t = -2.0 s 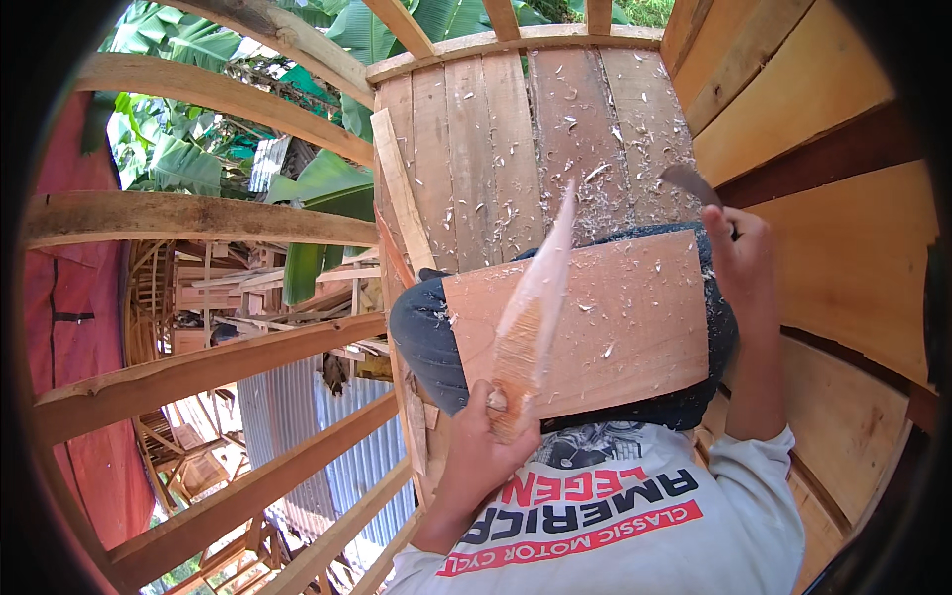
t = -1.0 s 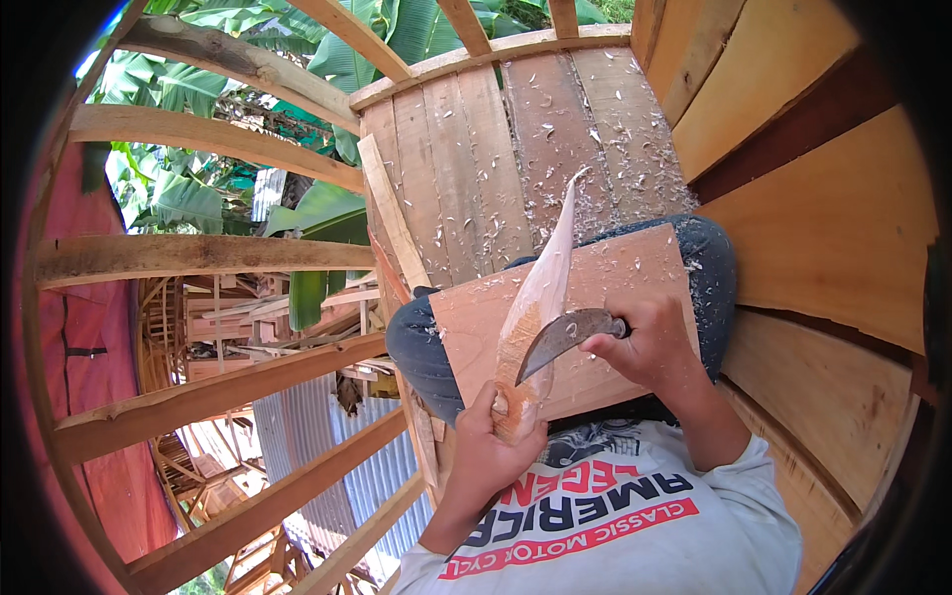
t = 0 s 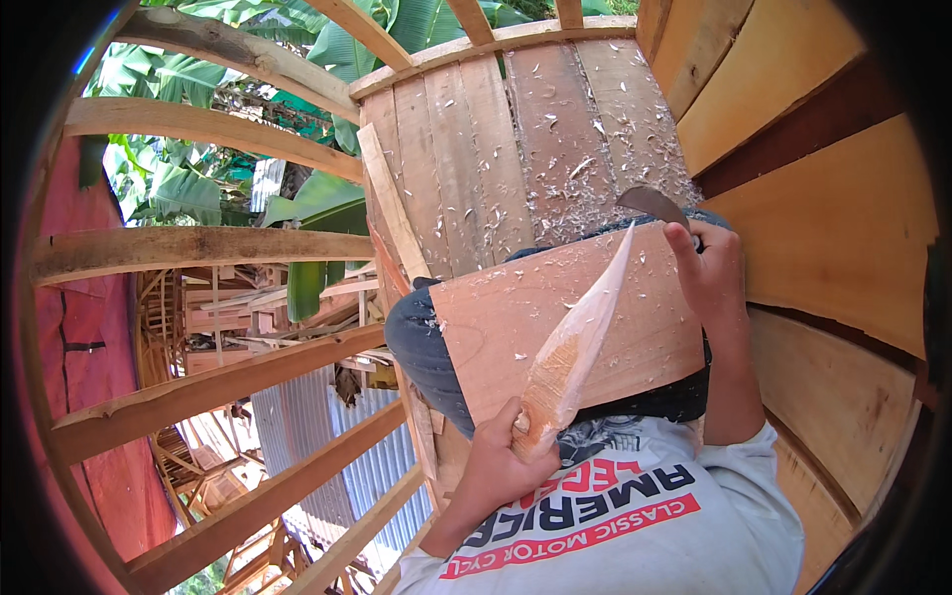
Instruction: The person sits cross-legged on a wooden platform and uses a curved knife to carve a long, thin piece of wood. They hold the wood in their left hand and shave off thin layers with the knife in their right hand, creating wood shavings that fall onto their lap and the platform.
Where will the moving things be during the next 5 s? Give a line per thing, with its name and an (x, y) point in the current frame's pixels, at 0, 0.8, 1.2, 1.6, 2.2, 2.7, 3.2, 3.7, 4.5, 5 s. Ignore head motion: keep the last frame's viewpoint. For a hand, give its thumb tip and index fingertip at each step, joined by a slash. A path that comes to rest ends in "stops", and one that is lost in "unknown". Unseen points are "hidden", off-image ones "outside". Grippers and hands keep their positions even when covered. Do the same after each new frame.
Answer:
long pointed piece of wood: (552, 384) (575, 375) (567, 336) (553, 338) (554, 337) (594, 328) (600, 302) (546, 263) (579, 267) (590, 278)
curved knife: (665, 211) (697, 187) (639, 292) (651, 295) (669, 258) (660, 256) (683, 224) (622, 295) (613, 221) (631, 187)
left hand: (552, 440)/(538, 406) (562, 438)/(553, 401) (562, 400)/(545, 363) (560, 402)/(530, 375) (564, 396)/(542, 353) (577, 390)/(601, 363) (576, 411)/(582, 383) (551, 391)/(554, 362) (576, 394)/(564, 372) (576, 416)/(563, 394)
right hand: (648, 238)/(671, 251) (682, 215)/(700, 249) (627, 292)/(662, 293) (636, 307)/(666, 308) (662, 271)/(661, 297) (608, 296)/(612, 288) (652, 257)/(626, 259) (594, 308)/(611, 321) (625, 210)/(643, 217) (641, 191)/(657, 203)

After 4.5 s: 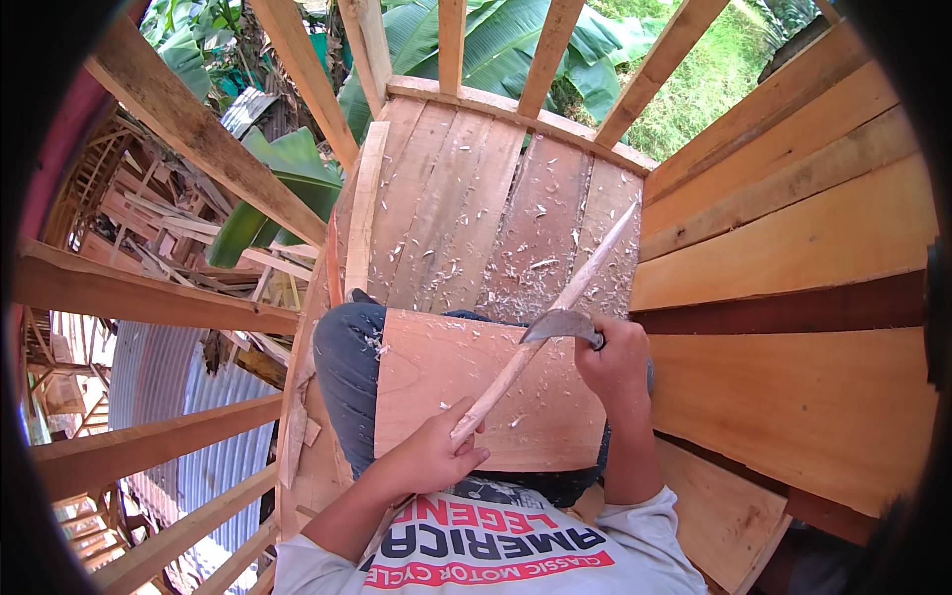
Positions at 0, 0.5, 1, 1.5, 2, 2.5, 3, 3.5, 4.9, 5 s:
long pointed piece of wood: (528, 350) (534, 362) (529, 370) (514, 371) (554, 398) (522, 369) (505, 363) (517, 369) stops
curved knife: (573, 324) (600, 304) (634, 287) (563, 361) (611, 366) (556, 381) (555, 359) (546, 381) (541, 396) (540, 387)
left hand: (486, 456)/(481, 433) (480, 475)/(473, 452) (474, 485)/(466, 461) (467, 487)/(460, 461) (482, 502)/(476, 479) (466, 476)/(458, 457) (459, 483)/(451, 457) (459, 483)/(456, 461) (461, 487)/(458, 465) (459, 490)/(458, 468)
right hand: (588, 320)/(598, 331) (608, 311)/(613, 324) (628, 312)/(632, 328) (576, 343)/(584, 359) (594, 343)/(599, 368) (566, 371)/(574, 390) (585, 333)/(594, 351) (559, 370)/(567, 385) (566, 378)/(570, 395) (557, 371)/(562, 387)

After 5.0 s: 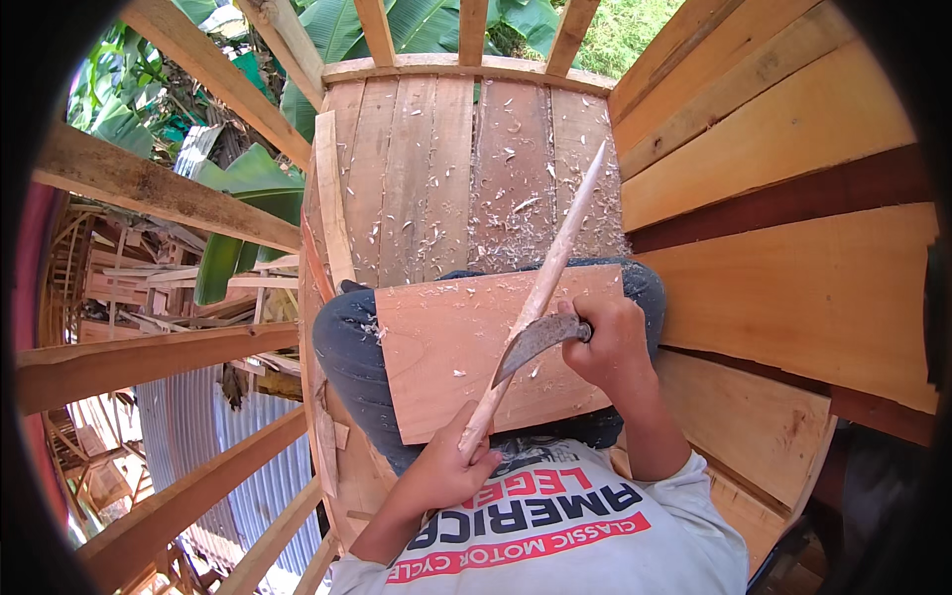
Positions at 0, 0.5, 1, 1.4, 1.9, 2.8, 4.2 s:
long pointed piece of wood: (528, 320) (521, 322) (535, 330) (532, 290) (504, 323) (517, 298) (498, 321)
curved knife: (552, 330) (609, 287) (643, 259) (661, 261) (598, 266) (555, 315) (632, 237)
left hand: (495, 455)/(488, 433) (497, 441)/(467, 410) (506, 455)/(468, 401) (490, 396)/(463, 347) (458, 401)/(435, 374) (466, 402)/(441, 375) (458, 399)/(441, 369)
right hand: (565, 309)/(574, 325) (582, 291)/(575, 305) (583, 292)/(564, 280) (590, 291)/(577, 285) (597, 288)/(615, 301) (580, 312)/(611, 318) (610, 266)/(628, 290)

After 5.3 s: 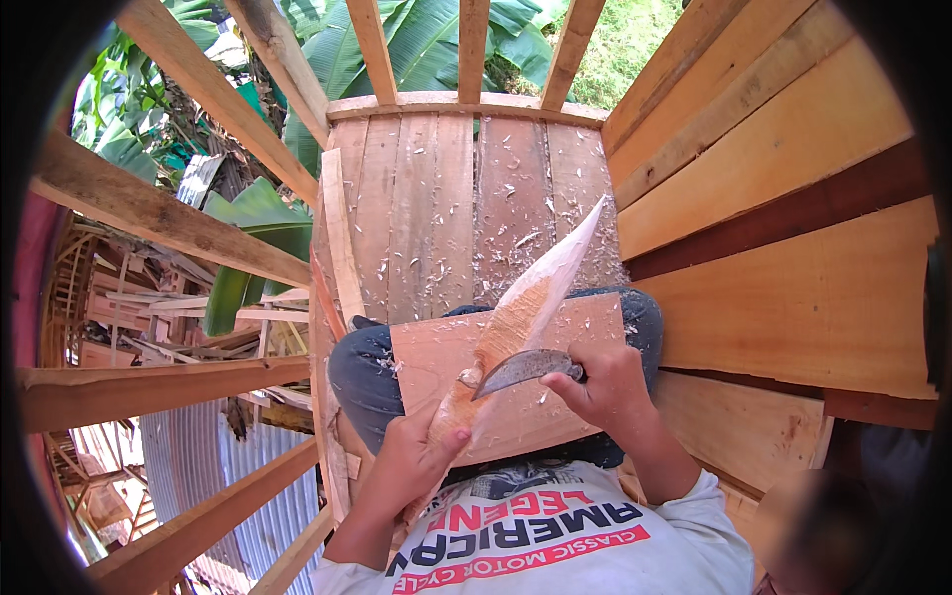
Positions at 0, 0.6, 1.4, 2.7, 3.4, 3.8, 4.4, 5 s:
long pointed piece of wood: (498, 347) (500, 346) (499, 340) (511, 344) (525, 361) (518, 356) (533, 374) (507, 360)
curved knife: (537, 364) (537, 368) (569, 326) (528, 367) (603, 307) (577, 349) (572, 331) (546, 320)
left hand: (468, 427)/(459, 404) (472, 424)/(458, 398) (477, 423)/(463, 396) (488, 431)/(456, 420) (518, 439)/(508, 400) (530, 405)/(512, 411) (539, 428)/(526, 433) (525, 420)/(506, 426)
right hand: (540, 377)/(577, 365) (554, 357)/(584, 352) (571, 338)/(598, 341) (552, 352)/(588, 350) (559, 336)/(550, 357) (565, 363)/(574, 365) (565, 350)/(610, 340) (548, 339)/(597, 329)

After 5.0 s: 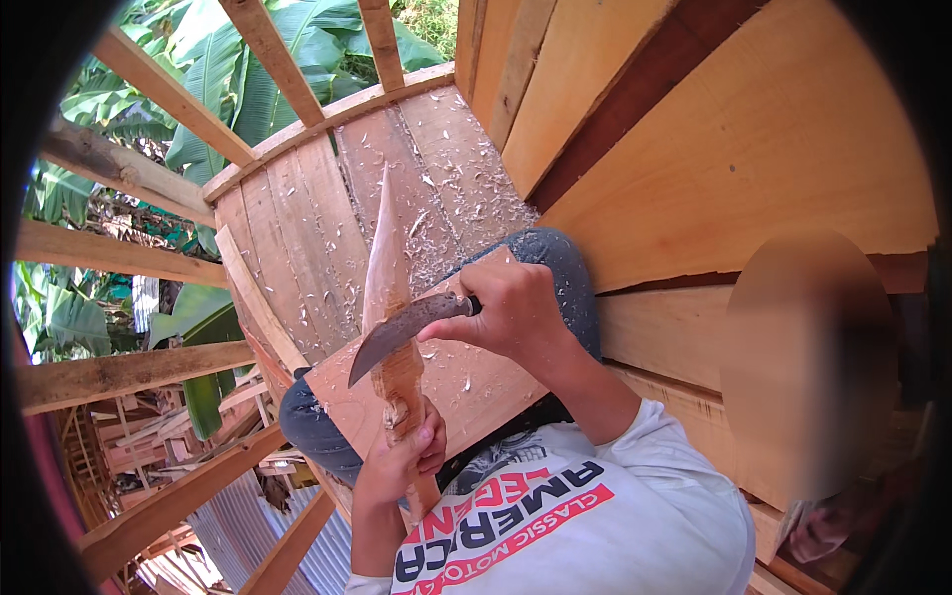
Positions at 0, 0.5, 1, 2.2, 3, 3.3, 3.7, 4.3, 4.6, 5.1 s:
long pointed piece of wood: (396, 372) (400, 386) (412, 380) (417, 333) (486, 326) (476, 325) (464, 334) (468, 398) (486, 395) (379, 368)
curved knife: (418, 317) (485, 254) (440, 311) (435, 414) (491, 376) (496, 385) (497, 370) (540, 337) (608, 240) (499, 373)
left hand: (430, 425)/(426, 432) (429, 437)/(429, 444) (435, 431)/(431, 438) (468, 435)/(441, 382) (521, 399)/(514, 369) (517, 412)/(505, 377) (501, 437)/(477, 406) (491, 478)/(475, 442) (498, 478)/(489, 444) (431, 451)/(410, 417)
right hand: (424, 336)/(483, 300) (471, 280)/(526, 271) (438, 339)/(493, 319) (586, 457)/(594, 436) (513, 452)/(511, 408) (503, 438)/(503, 418) (525, 402)/(551, 385) (548, 359)/(617, 341) (619, 273)/(655, 292) (533, 401)/(565, 390)

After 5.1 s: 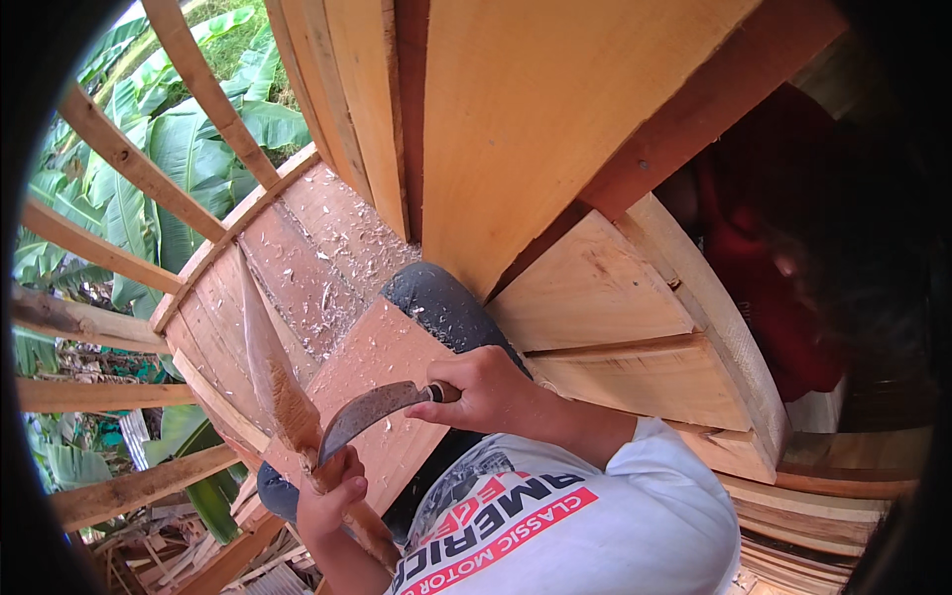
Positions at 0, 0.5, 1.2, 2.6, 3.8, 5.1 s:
long pointed piece of wood: (300, 427) (280, 347) (294, 294) (343, 411) (301, 421) (315, 392)
curved knife: (381, 402) (454, 398) (461, 379) (352, 422) (309, 430) (329, 416)
left hand: (363, 482)/(340, 460) (331, 409)/(308, 375) (338, 357)/(314, 325) (380, 478)/(367, 446) (349, 479)/(338, 467) (375, 464)/(365, 448)
right hand: (411, 416)/(453, 397) (481, 411)/(501, 409) (486, 399)/(507, 398) (354, 419)/(398, 378) (315, 435)/(344, 387) (336, 432)/(370, 375)

